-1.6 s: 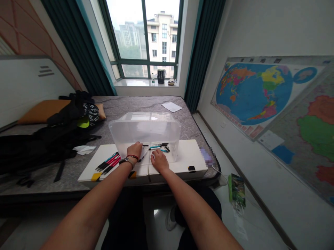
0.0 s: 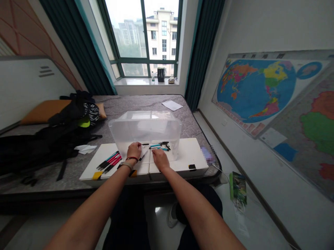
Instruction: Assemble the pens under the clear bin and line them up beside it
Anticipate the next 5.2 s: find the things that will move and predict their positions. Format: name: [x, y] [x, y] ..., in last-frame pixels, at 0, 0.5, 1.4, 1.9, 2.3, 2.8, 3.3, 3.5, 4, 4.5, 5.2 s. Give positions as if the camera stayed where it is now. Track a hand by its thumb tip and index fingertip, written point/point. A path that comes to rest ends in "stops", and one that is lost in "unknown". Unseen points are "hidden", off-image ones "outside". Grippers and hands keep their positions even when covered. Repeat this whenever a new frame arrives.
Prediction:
left hand: [140, 146]/[142, 146] [143, 147]/[142, 146] [150, 142]/[149, 142] [155, 146]/[154, 145] [155, 147]/[154, 146] stops

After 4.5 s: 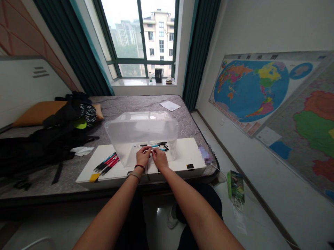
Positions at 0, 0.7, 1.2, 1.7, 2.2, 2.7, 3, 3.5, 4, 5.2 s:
clear pen barrel with black grip: hidden hidden hidden hidden [140, 153] [137, 150] [138, 150] [140, 151] [142, 152] [149, 152]
left hand: [152, 148]/[151, 148] [153, 149]/[152, 148] [153, 149]/[151, 148] [148, 149]/[149, 146] [142, 153]/[141, 154] [135, 145]/[135, 146] [137, 148]/[138, 147] [139, 149]/[140, 147] [143, 150]/[144, 148] [148, 155]/[150, 153]

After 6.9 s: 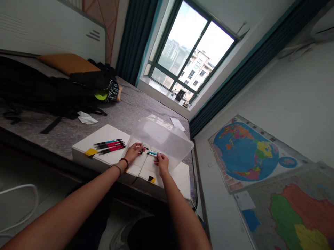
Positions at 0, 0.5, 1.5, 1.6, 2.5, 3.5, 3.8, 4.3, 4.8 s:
left hand: [143, 146]/[142, 146] [143, 146]/[143, 147] [145, 148]/[144, 148] [145, 148]/[144, 148] [144, 146]/[144, 147] [147, 152]/[146, 151] stops
right hand: [159, 153]/[157, 155] [162, 153]/[158, 152] [164, 156]/[161, 154] [164, 155]/[162, 154] [153, 151]/[151, 152] [155, 146]/[153, 146] [160, 146]/[158, 147] [151, 150]/[149, 150] [151, 150]/[149, 149]

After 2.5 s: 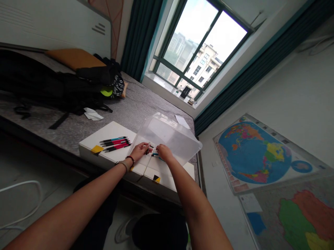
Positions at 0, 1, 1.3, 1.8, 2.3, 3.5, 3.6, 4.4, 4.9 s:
left hand: [150, 145]/[149, 146] [153, 152]/[152, 150] [154, 152]/[152, 151] [154, 153]/[153, 152] [154, 153]/[153, 152] [152, 150]/[150, 148] stops
right hand: [158, 150]/[156, 150] [161, 146]/[159, 145] [167, 145]/[164, 146] [157, 149]/[154, 149] [157, 150]/[155, 148] [160, 153]/[158, 153] [160, 153]/[158, 153] [170, 158]/[169, 156] [169, 157]/[167, 156]

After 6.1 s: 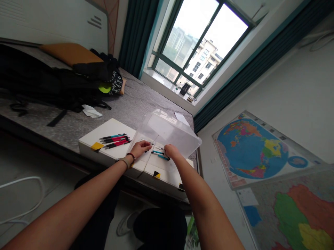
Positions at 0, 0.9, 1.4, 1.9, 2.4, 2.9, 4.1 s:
clear pen barrel with black grip: [149, 146] [151, 148] [154, 152] [155, 153] [155, 152] [154, 153] [153, 147]
thin pen refill: hidden [159, 148] [162, 152] [164, 153] [164, 152] [163, 153] [159, 143]
left hand: [152, 147]/[150, 146] [154, 150]/[152, 149] [157, 154]/[155, 152] [157, 155]/[155, 153] [157, 155]/[155, 153] [157, 155]/[155, 153] [154, 148]/[153, 148]

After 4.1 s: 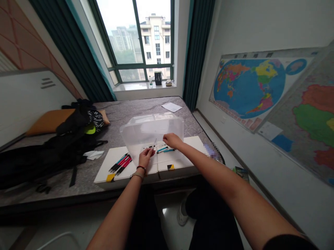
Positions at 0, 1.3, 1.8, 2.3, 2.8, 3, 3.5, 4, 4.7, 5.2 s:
black pen top: hidden [168, 146] [168, 145] [167, 144] [160, 137] [155, 135] [153, 140] [152, 145] [158, 148] [156, 149]

